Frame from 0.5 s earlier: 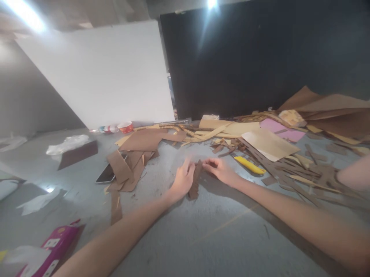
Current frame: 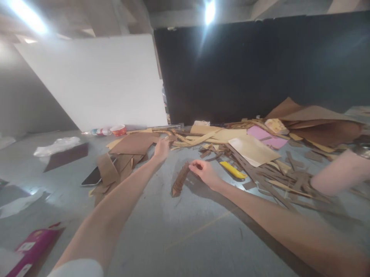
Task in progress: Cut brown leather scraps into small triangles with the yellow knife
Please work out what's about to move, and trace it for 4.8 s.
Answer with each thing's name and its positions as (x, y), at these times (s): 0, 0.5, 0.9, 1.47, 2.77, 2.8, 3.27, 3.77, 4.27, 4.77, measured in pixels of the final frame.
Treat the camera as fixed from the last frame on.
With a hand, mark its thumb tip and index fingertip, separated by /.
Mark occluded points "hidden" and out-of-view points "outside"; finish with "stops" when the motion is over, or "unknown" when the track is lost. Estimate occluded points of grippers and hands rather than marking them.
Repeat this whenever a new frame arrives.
small narrow folded brown leather piece: (180, 180) (176, 165) (173, 155) stops
brown leather strip: (164, 138) (165, 156) (166, 185) (173, 183) (172, 186) (172, 186) (172, 185) (172, 186) (173, 186) (180, 182)
left hand: (168, 144)/(172, 142) (176, 161)/(184, 156) (181, 200)/(191, 196) (196, 204)/(197, 193) (190, 198)/(199, 190) (190, 198)/(199, 191) (190, 199)/(199, 194) (191, 202)/(200, 193) (190, 203)/(199, 192) (191, 204)/(197, 196)
right hand: (189, 165)/(191, 169) (195, 162)/(194, 155) (191, 190)/(191, 193) (204, 196)/(200, 198) (199, 185)/(204, 190) (199, 185)/(204, 189) (199, 187)/(201, 188) (201, 193)/(198, 194) (207, 190)/(215, 201) (206, 204)/(215, 213)

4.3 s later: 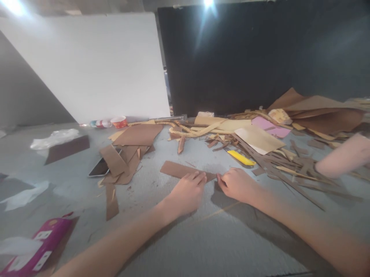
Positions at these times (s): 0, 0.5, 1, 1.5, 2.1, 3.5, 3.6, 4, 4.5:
yellow utility knife: (240, 158) (240, 158) (240, 158) (235, 149) (208, 173) (207, 174) (207, 174) (208, 174) (210, 177)
brown leather strip: (187, 172) (195, 167) (208, 166) (207, 162) stops
left hand: (201, 189)/(209, 179) (201, 190)/(206, 183) (208, 196)/(209, 188) (199, 178)/(199, 181) (200, 178)/(202, 179) (200, 178)/(200, 181) stops
right hand: (217, 177)/(224, 187) (217, 190)/(226, 198) (223, 166)/(222, 168) (237, 155)/(235, 144) (216, 182)/(205, 170) (214, 182)/(204, 169) stops

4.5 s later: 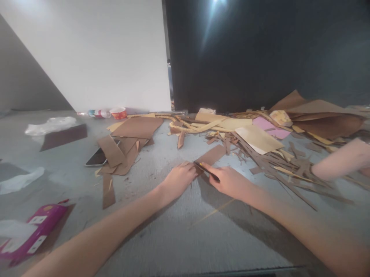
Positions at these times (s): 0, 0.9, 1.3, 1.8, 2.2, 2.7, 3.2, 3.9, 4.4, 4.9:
yellow utility knife: (208, 172) (211, 172) (213, 176) (216, 180) (213, 188) (222, 163) (226, 155) (229, 165) stops
brown leather strip: (208, 158) (209, 159) (209, 160) (213, 162) (214, 162) (208, 163) (207, 165) (208, 172) (211, 178) (215, 178)
left hand: (197, 174)/(196, 176) (196, 175)/(196, 178) (197, 176)/(199, 176) (193, 177)/(198, 177) (191, 178)/(197, 177) (196, 174)/(197, 176) (191, 170)/(195, 169) (191, 164)/(191, 172) (202, 168)/(203, 170) (201, 168)/(205, 170)
right hand: (211, 176)/(202, 164) (215, 177)/(204, 165) (219, 181)/(206, 167) (224, 184)/(210, 171) (223, 189)/(211, 175) (229, 167)/(219, 154) (226, 158)/(222, 148) (209, 169)/(208, 164) (208, 171)/(213, 175) (209, 172)/(214, 175)

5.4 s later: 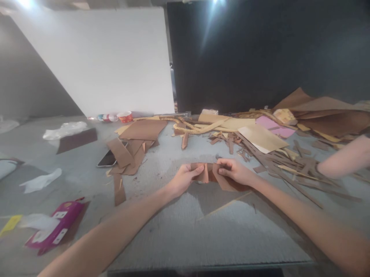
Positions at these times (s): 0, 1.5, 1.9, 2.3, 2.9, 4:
brown leather strip: (223, 177) (220, 175) (223, 173) (220, 184) (215, 187) (210, 175)
brown leather triangle: hidden hidden (199, 173) (188, 162) (174, 157) (174, 157)
left hand: (206, 167)/(209, 171) (212, 172)/(214, 184) (206, 169)/(206, 178) (191, 159)/(193, 164) (206, 177)/(205, 169) (196, 170)/(198, 167)
right hand: (217, 171)/(220, 173) (212, 183)/(222, 184) (215, 178)/(231, 178) (214, 170)/(209, 171) (229, 192)/(229, 181) (231, 186)/(233, 175)

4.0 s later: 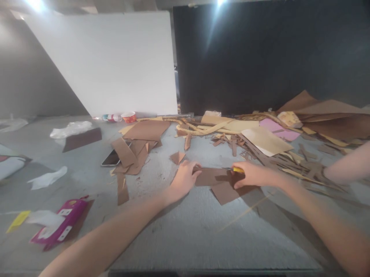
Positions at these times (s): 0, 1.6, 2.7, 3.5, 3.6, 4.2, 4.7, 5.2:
yellow utility knife: (237, 170) (250, 155) (250, 155) (249, 155) (249, 154) (239, 157) (216, 148) (221, 173)
brown leather strip: (213, 177) (217, 164) (218, 165) (216, 163) (216, 163) (219, 186) (214, 176) (212, 175)
brown leather strip: (228, 191) hidden hidden hidden hidden hidden (244, 160) (250, 161)
left hand: (199, 172)/(200, 168) (200, 161)/(201, 163) (202, 164)/(202, 165) (200, 162)/(201, 165) (200, 162)/(201, 166) (206, 171)/(210, 170) (197, 179)/(211, 179) (195, 179)/(211, 178)
right hand: (234, 188)/(236, 177) (235, 153)/(240, 159) (234, 153)/(239, 160) (235, 153)/(238, 158) (235, 152)/(238, 158) (227, 162)/(233, 168) (209, 155)/(216, 156) (215, 177)/(211, 177)

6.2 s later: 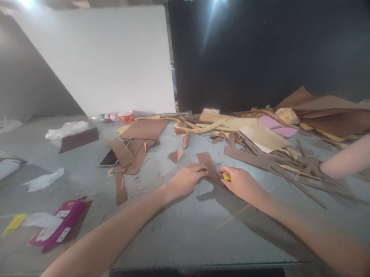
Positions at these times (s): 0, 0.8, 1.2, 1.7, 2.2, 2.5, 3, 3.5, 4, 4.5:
yellow utility knife: (226, 177) (230, 177) (235, 192) (231, 198) (229, 199) (228, 201) (231, 200) (238, 176) (228, 171) (222, 169)
left hand: (194, 178)/(209, 177) (197, 182)/(215, 179) (197, 182)/(214, 179) (200, 183)/(214, 178) (209, 188)/(214, 185) (207, 194)/(217, 188) (205, 196)/(216, 185) (203, 197)/(219, 183) (199, 189)/(216, 183) (199, 185)/(216, 176)
right hand: (222, 179)/(219, 177) (228, 178)/(223, 179) (235, 190)/(234, 195) (235, 197)/(228, 193) (235, 199)/(235, 201) (235, 200)/(234, 202) (235, 200)/(236, 203) (239, 177)/(232, 179) (226, 172)/(219, 171) (217, 169)/(227, 175)

